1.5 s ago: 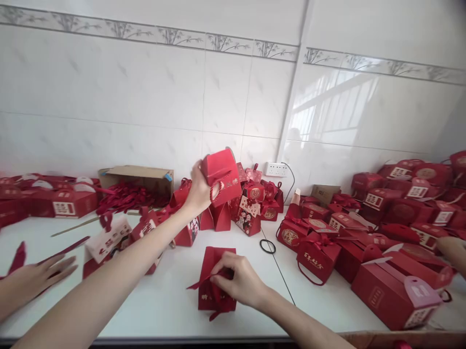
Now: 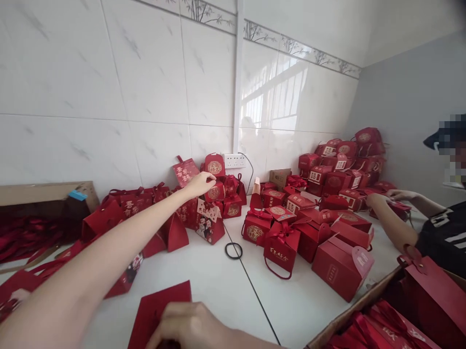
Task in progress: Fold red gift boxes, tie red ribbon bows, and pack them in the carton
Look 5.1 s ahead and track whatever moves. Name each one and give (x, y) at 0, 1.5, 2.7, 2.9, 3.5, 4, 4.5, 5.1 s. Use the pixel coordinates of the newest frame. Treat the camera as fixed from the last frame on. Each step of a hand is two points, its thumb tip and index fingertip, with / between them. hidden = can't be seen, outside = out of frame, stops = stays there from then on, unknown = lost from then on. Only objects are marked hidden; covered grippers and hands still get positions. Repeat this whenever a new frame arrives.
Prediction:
red square gift box with ribbon and cord handle: (160, 318) outside hidden hidden outside outside outside (167, 346)
red rounded gift box with gold circular emblem: (213, 167) (202, 178) stops
left hand: (215, 182)/(217, 182) (114, 263)/(131, 270) (103, 275)/(113, 316) (115, 252)/(115, 302) (116, 254)/(132, 277) (124, 269)/(145, 270) (98, 280)/(135, 261) outside

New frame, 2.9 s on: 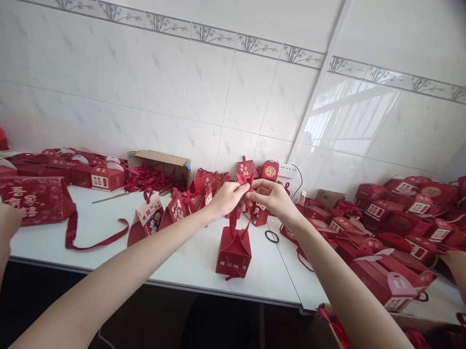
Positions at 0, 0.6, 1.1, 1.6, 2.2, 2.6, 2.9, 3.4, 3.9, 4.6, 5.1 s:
left hand: (253, 185)/(250, 202) (250, 187)/(250, 199) (251, 193)/(254, 199) (244, 193)/(250, 194) (185, 232)/(185, 236) (229, 235)/(219, 248) (230, 240)/(220, 247) (224, 241)/(215, 253) (221, 244)/(213, 256) (224, 243)/(222, 244) (231, 234)/(232, 240)
right hand: (248, 190)/(249, 190) (255, 195)/(250, 203) (250, 197)/(250, 196) (260, 191)/(260, 191) (293, 247)/(291, 242) (248, 238)/(257, 250) (250, 237)/(257, 248) (253, 254)/(262, 263) (257, 258)/(264, 272) (241, 238)/(239, 244) (240, 241)/(235, 239)

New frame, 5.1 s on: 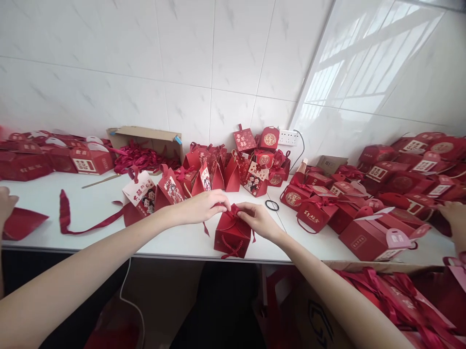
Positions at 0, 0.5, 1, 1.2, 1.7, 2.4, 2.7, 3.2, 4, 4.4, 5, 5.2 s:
left hand: (227, 208)/(229, 214) (241, 201)/(241, 203) (232, 215)/(234, 217) (236, 220)/(236, 221) (235, 210)/(238, 220) (233, 208)/(238, 213) (224, 211)/(224, 221) (226, 221)/(224, 223) (220, 223)/(218, 226) (222, 223)/(222, 225) (237, 223)/(238, 223) (237, 224)/(237, 225)
right hand: (237, 214)/(232, 213) (236, 218)/(235, 209) (237, 213)/(246, 208) (236, 212)/(246, 209) (242, 211)/(242, 213) (243, 215)/(241, 218) (250, 217)/(248, 222) (251, 219)/(258, 232) (245, 227)/(255, 235) (240, 206)/(248, 214) (232, 211)/(237, 215) (231, 207)/(236, 212)

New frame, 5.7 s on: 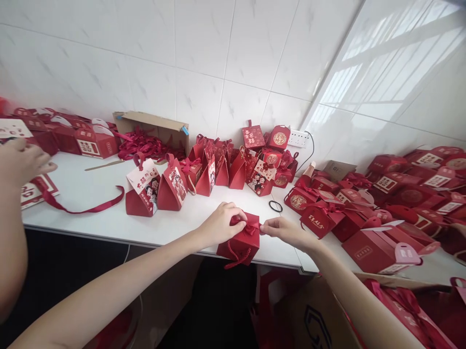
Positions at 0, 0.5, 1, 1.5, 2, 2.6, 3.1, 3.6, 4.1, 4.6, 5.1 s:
red square gift box with ribbon and cord handle: (240, 239) (243, 245) (244, 245) (244, 244) (243, 243) (232, 233) (236, 234) stops
left hand: (245, 223)/(246, 224) (246, 230)/(256, 225) (241, 224)/(243, 219) (235, 222)/(224, 228) (237, 228)/(226, 226) (216, 218)/(219, 208) (225, 221)/(227, 216) (238, 222)/(239, 221) (238, 222)/(239, 224) stops
right hand: (258, 225)/(264, 237) (256, 208)/(259, 214) (253, 227)/(264, 238) (261, 227)/(268, 237) (268, 221)/(271, 232) (267, 219)/(265, 225) (230, 242)/(222, 229) (242, 243)/(234, 242) (235, 247)/(232, 252) (257, 222)/(265, 237) (255, 244)/(264, 257)

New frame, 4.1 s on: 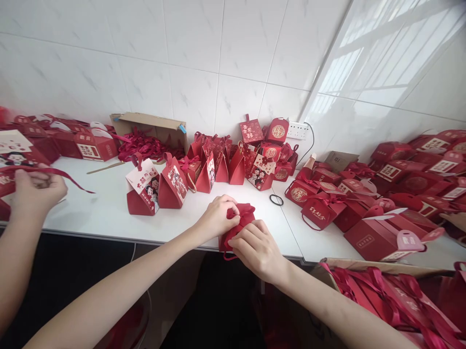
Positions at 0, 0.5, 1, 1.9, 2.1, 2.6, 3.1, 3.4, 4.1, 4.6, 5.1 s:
red square gift box with ribbon and cord handle: (237, 229) (236, 229) (237, 230) (233, 194) (229, 189) (231, 188) (231, 183) stops
left hand: (238, 217)/(238, 219) (238, 217)/(239, 219) (239, 217)/(239, 220) (235, 181)/(233, 179) (230, 174)/(226, 171) (227, 175)/(224, 174) (227, 178)/(220, 176) (222, 173)/(219, 179) (220, 173)/(218, 178) (225, 174)/(221, 181) (221, 172)/(219, 178)
right hand: (234, 241)/(231, 246) (255, 215)/(264, 230) (254, 238)/(264, 249) (238, 174)/(243, 182) (236, 172)/(240, 179) (236, 179)/(240, 176) (239, 178)/(241, 182) (238, 179)/(242, 185) (242, 178)/(246, 185) (229, 191)/(224, 179) (229, 190)/(227, 191)

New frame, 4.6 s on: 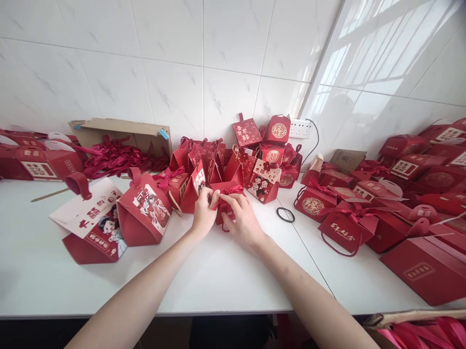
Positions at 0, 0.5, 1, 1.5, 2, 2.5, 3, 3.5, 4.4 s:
left hand: (218, 191)/(214, 199) (214, 187)/(212, 195) (226, 196)/(223, 189) (226, 199)/(227, 196) (227, 202)/(227, 200) (228, 203)/(228, 202) stops
right hand: (225, 213)/(217, 197) (226, 212)/(223, 214) (224, 219)/(222, 221) (245, 199)/(244, 207) (238, 226)/(248, 235) (240, 232)/(243, 239) (213, 257)/(204, 269) (212, 232)/(212, 245) (230, 209)/(232, 217)

